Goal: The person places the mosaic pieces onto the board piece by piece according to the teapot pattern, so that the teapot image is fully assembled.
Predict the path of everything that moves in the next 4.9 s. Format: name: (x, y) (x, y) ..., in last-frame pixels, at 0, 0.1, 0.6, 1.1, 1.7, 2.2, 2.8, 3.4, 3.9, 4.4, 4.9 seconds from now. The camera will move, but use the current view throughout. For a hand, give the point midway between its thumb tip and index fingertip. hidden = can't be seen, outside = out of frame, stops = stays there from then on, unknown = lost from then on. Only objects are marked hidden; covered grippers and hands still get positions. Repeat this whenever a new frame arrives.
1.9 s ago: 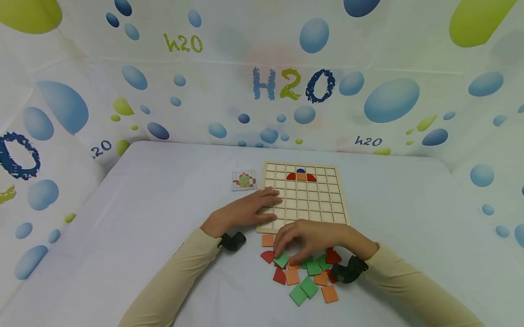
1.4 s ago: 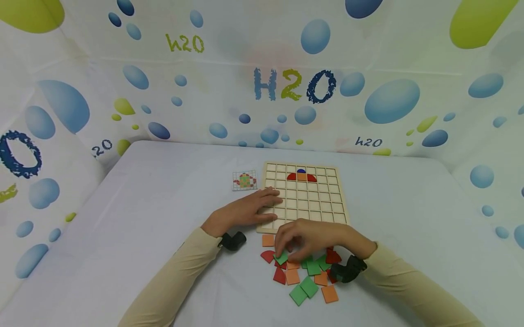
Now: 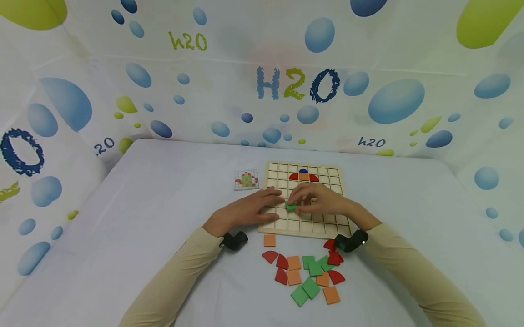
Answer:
green square tile: (291, 207) (291, 204) (295, 190) (293, 186) stops
right hand: (286, 209) (287, 206) (290, 192) (289, 187) (290, 190) (292, 199) (292, 214) (298, 241) (307, 268) (304, 267) (302, 264)

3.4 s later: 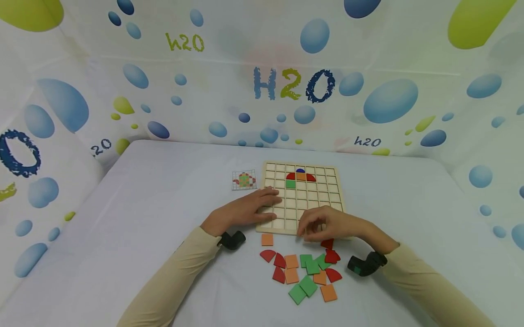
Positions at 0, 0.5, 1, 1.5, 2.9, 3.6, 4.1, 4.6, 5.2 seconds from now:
green square tile: (313, 267) (313, 267) (308, 262) (305, 261) (302, 206) (302, 189) stops
right hand: (295, 239) (304, 266) (301, 265) (299, 262) (296, 208) (295, 191) stops

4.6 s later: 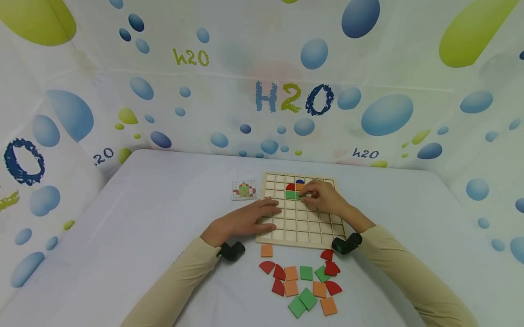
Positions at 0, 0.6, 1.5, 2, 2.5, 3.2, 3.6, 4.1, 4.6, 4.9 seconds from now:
green square tile: (306, 272) (306, 272) (306, 272) (306, 272) (306, 272) (307, 272) (304, 265) (304, 257) (308, 245) (311, 238)
right hand: (295, 198) (293, 201) (294, 220) (292, 235) (298, 262) (297, 275) (297, 268) (297, 260) (301, 247) (304, 241)

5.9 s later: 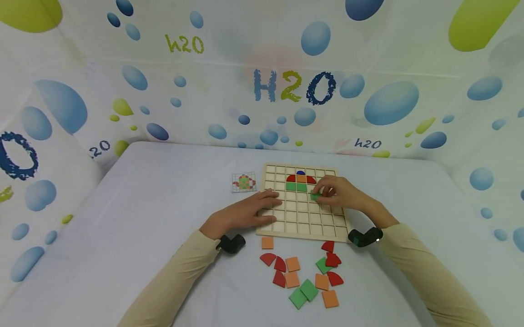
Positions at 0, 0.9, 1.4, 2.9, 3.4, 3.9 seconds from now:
right hand: (309, 198) (306, 191) (306, 193) (324, 250) stops

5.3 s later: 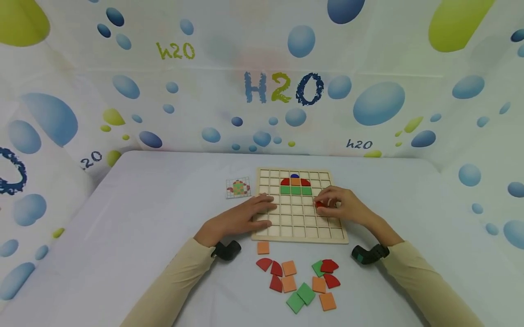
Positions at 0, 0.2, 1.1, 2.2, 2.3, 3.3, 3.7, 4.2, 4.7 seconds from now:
red quarter-circle tile: (320, 205) (321, 198) (314, 190) stops
green square tile: (318, 268) (318, 268) (318, 268) (318, 268) (318, 268) (318, 268) (318, 268) (318, 268) (311, 259)
right hand: (310, 207) (311, 200) (307, 192) (307, 194) (306, 195) (289, 225) (289, 250) (304, 268) (299, 261)

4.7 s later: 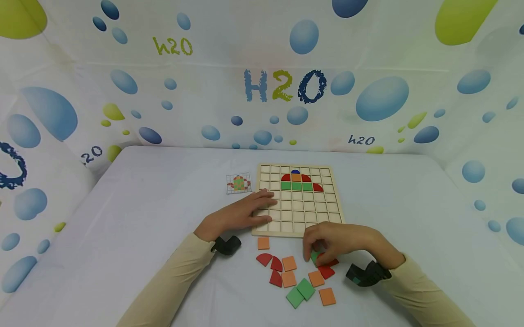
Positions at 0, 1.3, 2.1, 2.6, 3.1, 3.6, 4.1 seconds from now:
green square tile: (316, 258) (317, 259) (307, 222) (302, 207) (300, 198) stops
right hand: (306, 263) (308, 265) (298, 225) (294, 209) (292, 201) stops

